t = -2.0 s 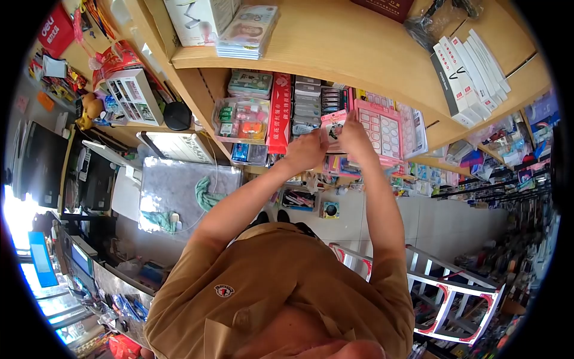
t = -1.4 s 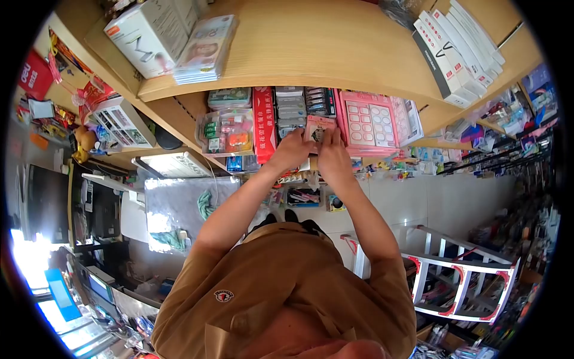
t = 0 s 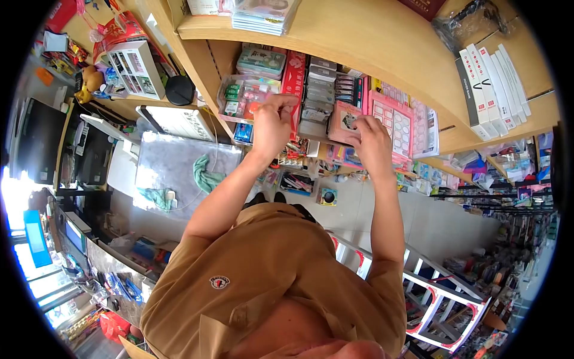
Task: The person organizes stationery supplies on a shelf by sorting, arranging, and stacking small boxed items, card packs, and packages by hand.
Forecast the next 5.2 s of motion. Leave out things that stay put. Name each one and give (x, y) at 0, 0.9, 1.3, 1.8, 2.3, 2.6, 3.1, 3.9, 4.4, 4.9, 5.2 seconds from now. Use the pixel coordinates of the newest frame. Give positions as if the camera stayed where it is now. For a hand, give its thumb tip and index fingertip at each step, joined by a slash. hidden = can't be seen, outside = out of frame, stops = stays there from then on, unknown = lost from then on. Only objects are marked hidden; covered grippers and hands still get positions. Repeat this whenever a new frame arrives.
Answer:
stack of pink card packs: (346, 123) (348, 126) (348, 126) (350, 126) (347, 126) (349, 126) (350, 125) (358, 121) (357, 121) (351, 126) (346, 131)
left hand: (286, 108)/(294, 100) (313, 139)/(317, 135) (329, 125)/(329, 119) (340, 106)/(345, 113) (337, 110)/(342, 118) (345, 113)/(345, 117) (345, 115)/(346, 123) (350, 134)/(340, 128) (350, 128)/(337, 119) (337, 117)/(345, 106) (341, 126)/(339, 114)
right hand: (353, 139)/(356, 127) (354, 144)/(355, 138) (349, 139)/(351, 117) (351, 140)/(359, 117) (350, 137)/(358, 120) (359, 130)/(361, 109) (363, 126)/(366, 108) (376, 133)/(383, 113) (376, 133)/(384, 115) (371, 139)/(372, 132) (362, 145)/(360, 138)

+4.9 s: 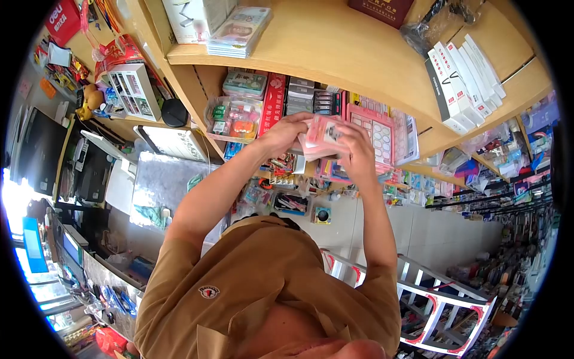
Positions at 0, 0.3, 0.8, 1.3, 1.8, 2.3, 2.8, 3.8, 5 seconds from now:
stack of pink card packs: (324, 136) (320, 141) (294, 214) (325, 151) (330, 132) (325, 135) stops
left hand: (310, 129)/(319, 118) (314, 136)/(313, 126) (294, 209)/(301, 185) (311, 157)/(301, 139) (325, 135)/(329, 134) (320, 138)/(324, 139) (316, 154)/(312, 141) (308, 152)/(308, 139) (303, 180)/(308, 172)
right hand: (344, 147)/(343, 139) (336, 153)/(331, 146) (299, 215)/(311, 189) (323, 163)/(346, 146) (336, 132)/(351, 121) (324, 160)/(333, 144) (336, 156)/(333, 145) (338, 143)/(340, 134) (318, 218)/(319, 217)

